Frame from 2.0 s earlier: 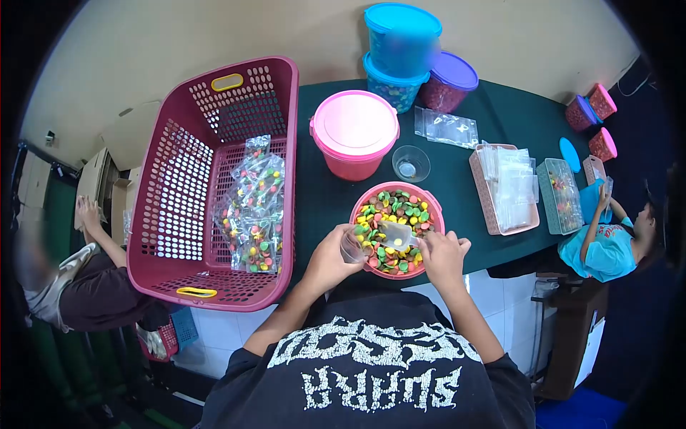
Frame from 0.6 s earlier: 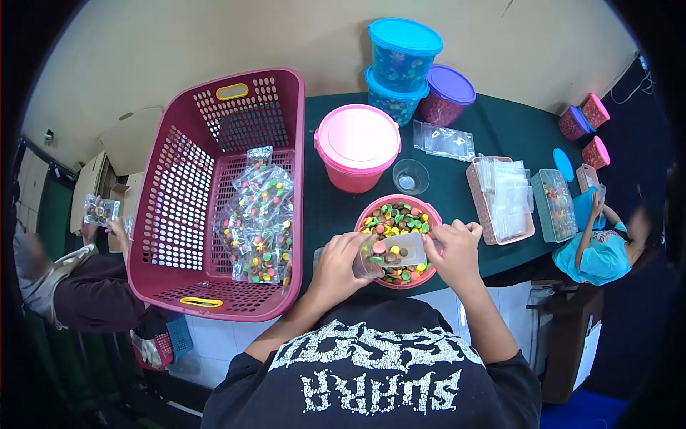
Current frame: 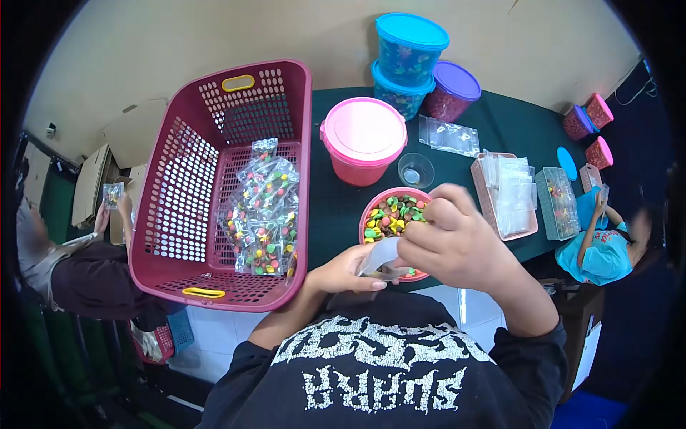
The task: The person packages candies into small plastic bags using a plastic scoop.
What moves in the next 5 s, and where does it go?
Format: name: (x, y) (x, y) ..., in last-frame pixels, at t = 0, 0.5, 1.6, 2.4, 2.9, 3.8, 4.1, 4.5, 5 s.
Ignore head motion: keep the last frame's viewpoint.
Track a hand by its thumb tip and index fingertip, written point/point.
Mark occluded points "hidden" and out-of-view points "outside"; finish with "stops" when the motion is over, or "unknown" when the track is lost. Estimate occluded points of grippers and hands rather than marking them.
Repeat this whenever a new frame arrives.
clear plastic scoop: (383, 255) (390, 251) (415, 251) (419, 250) (431, 243) (455, 174) (434, 173) (417, 174) (420, 176)
small clear zip bag of candies: (379, 268) (380, 263) (358, 238) (361, 239) (381, 249) (370, 261) (339, 262) (343, 290) (337, 292)
left hand: (385, 285)/(400, 249) (392, 282)/(405, 239) (372, 250)/(363, 226) (375, 250)/(365, 225) (379, 265)/(383, 229) (373, 262)/(366, 231) (361, 272)/(343, 241) (364, 289)/(330, 269) (360, 295)/(324, 271)
right hand: (413, 251)/(415, 248) (421, 255)/(421, 241) (432, 251)/(434, 254) (437, 249)/(439, 252) (454, 229)/(458, 239) (483, 161)/(485, 166) (453, 180)/(452, 181) (437, 174)/(435, 172) (440, 178)/(443, 175)

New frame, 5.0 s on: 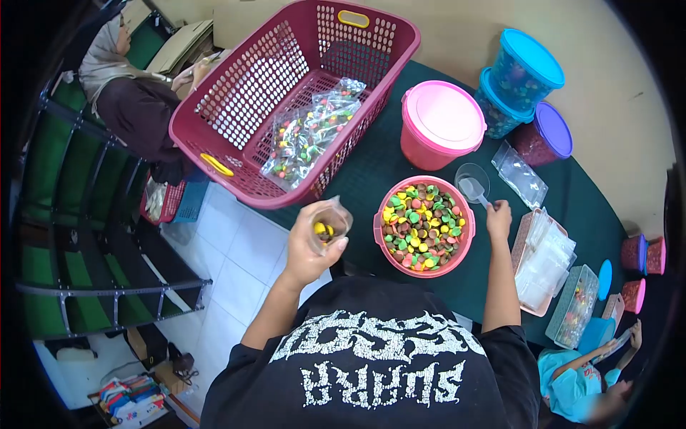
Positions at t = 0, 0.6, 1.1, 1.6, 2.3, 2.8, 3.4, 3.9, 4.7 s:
small clear zip bag of candies: (328, 227) (325, 214) (325, 217) (326, 214) (343, 229) (354, 226) (372, 227) (441, 260) (449, 279)
round pink bucket lid: (444, 116) (444, 116) (444, 116) (444, 116) (444, 118) (420, 218) (426, 225) (431, 222) (431, 222)
left hand: (346, 244)/(329, 202) (333, 236)/(338, 195) (331, 240)/(339, 200) (332, 234)/(340, 197) (355, 245)/(351, 205) (371, 241)/(355, 200) (389, 243)/(375, 202) (437, 265)/(439, 238) (439, 260)/(432, 258)
right hand: (490, 205)/(495, 205) (340, 242)/(342, 232) (340, 244)/(336, 234) (397, 249)/(402, 240) (445, 158)/(448, 153) (445, 273)/(437, 267) (448, 278)/(442, 271) (446, 282)/(458, 245) (468, 269)/(467, 265)

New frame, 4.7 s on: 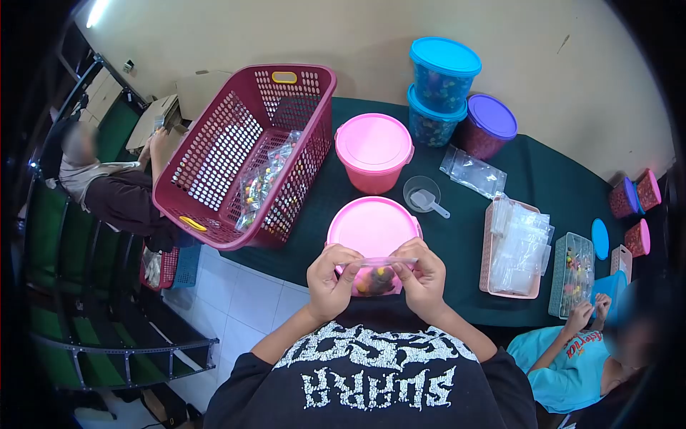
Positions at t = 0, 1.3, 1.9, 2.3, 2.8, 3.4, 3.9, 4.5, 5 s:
small clear zip bag of candies: (375, 278) (380, 282) (375, 266) (374, 262) (374, 265) (371, 264) (395, 253) (323, 206) (247, 185)
left hand: (359, 262)/(355, 263) (377, 277)/(372, 276) (360, 265)/(355, 259) (377, 275)/(376, 255) (374, 274)/(370, 271) (357, 269)/(350, 269) (342, 255)/(340, 232) (266, 231)/(276, 212) (195, 190)/(199, 172)
right hand: (391, 265)/(390, 262) (384, 273)/(386, 265) (401, 259)/(407, 260) (374, 282)/(379, 262) (381, 268)/(386, 265) (384, 268)/(393, 264) (380, 269)/(378, 248) (291, 221)/(291, 201) (214, 177)/(223, 171)

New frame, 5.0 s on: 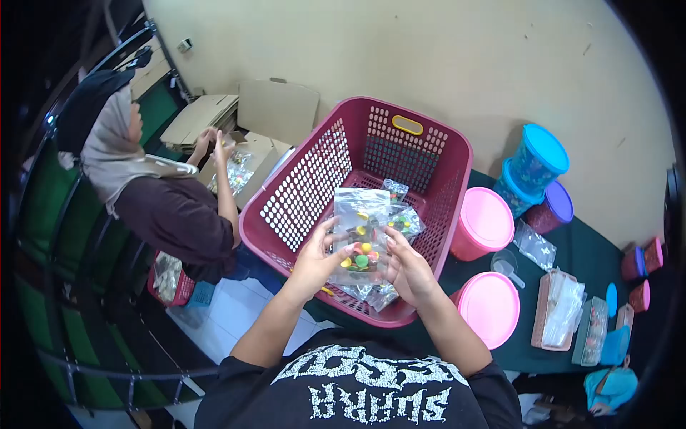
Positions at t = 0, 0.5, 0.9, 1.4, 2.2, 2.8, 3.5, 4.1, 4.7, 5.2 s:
empty clear zip bag: hidden hidden hidden hidden (562, 328) (557, 324) (567, 328) (588, 328) (559, 342) (517, 340)
left hand: (351, 248)/(340, 221) (330, 241)/(320, 203) (340, 271)/(338, 240) (526, 346)/(536, 338) (553, 320)/(551, 309) (548, 315)/(545, 308) (559, 317)/(553, 319) (582, 326)/(580, 324) (549, 371)/(571, 331) (508, 356)/(530, 312)
right hand: (390, 240)/(378, 228) (413, 228)/(399, 224) (439, 276)/(425, 268) (559, 332)/(556, 328) (572, 332)/(576, 331) (567, 322)/(573, 323) (577, 326)/(578, 328) (576, 336)/(577, 329) (556, 342)/(553, 341) (506, 343)/(510, 344)

